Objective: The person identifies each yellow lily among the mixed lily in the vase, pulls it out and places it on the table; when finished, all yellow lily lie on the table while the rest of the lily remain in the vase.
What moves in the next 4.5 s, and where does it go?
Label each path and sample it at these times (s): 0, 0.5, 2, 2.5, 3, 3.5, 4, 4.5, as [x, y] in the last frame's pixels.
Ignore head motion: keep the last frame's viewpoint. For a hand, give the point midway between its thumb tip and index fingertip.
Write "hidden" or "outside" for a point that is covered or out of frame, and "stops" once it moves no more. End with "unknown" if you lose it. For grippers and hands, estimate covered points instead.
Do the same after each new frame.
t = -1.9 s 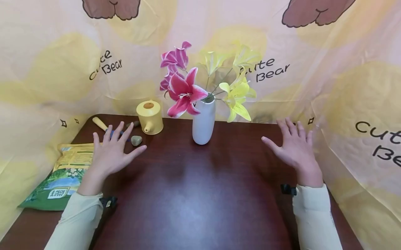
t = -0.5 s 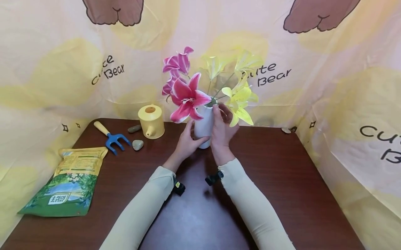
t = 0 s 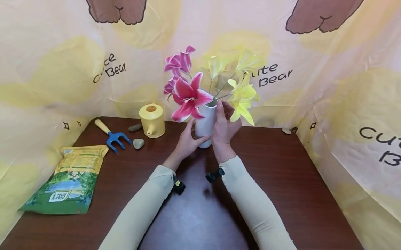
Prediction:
yellow lily: [241, 101] [251, 97] [255, 117] [240, 131] [236, 135] stops
right hand: [224, 100] [230, 99] [253, 130] [244, 141] [241, 145] [242, 144] [229, 116] [225, 101]

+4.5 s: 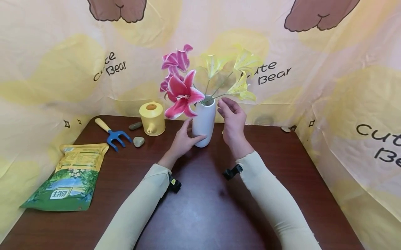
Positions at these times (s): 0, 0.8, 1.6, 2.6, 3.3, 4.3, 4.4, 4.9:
yellow lily: [239, 87] [239, 88] [242, 82] [268, 59] [271, 91] [256, 127] stops
right hand: [224, 99] [223, 95] [224, 89] [253, 75] [266, 107] [261, 139] stops

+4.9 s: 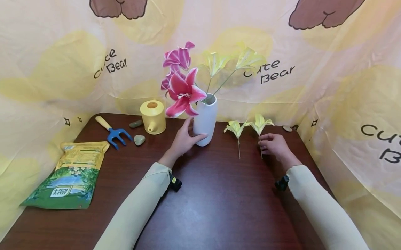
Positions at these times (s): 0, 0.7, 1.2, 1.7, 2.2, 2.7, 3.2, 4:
long-stemmed yellow lily: [245, 60] [245, 60] [245, 60] [245, 60] [250, 62] [253, 56] [260, 29] [275, 30]
right hand: [263, 140] [264, 136] [246, 103] [228, 86] [227, 84] [228, 80] [233, 61] [255, 65]

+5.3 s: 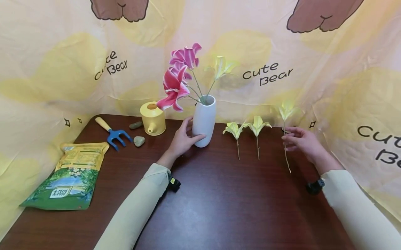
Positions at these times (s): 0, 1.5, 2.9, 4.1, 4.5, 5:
long-stemmed yellow lily: [286, 113] [272, 128] stops
yellow lily: [221, 68] [221, 68] [221, 68] [227, 65] [242, 45] [254, 55]
right hand: [287, 134] [276, 145] [224, 91] [217, 82] [229, 67] [245, 78]

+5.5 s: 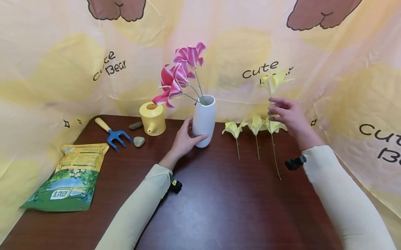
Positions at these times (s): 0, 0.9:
yellow lily: [273, 85] [298, 121]
right hand: [273, 103] [302, 136]

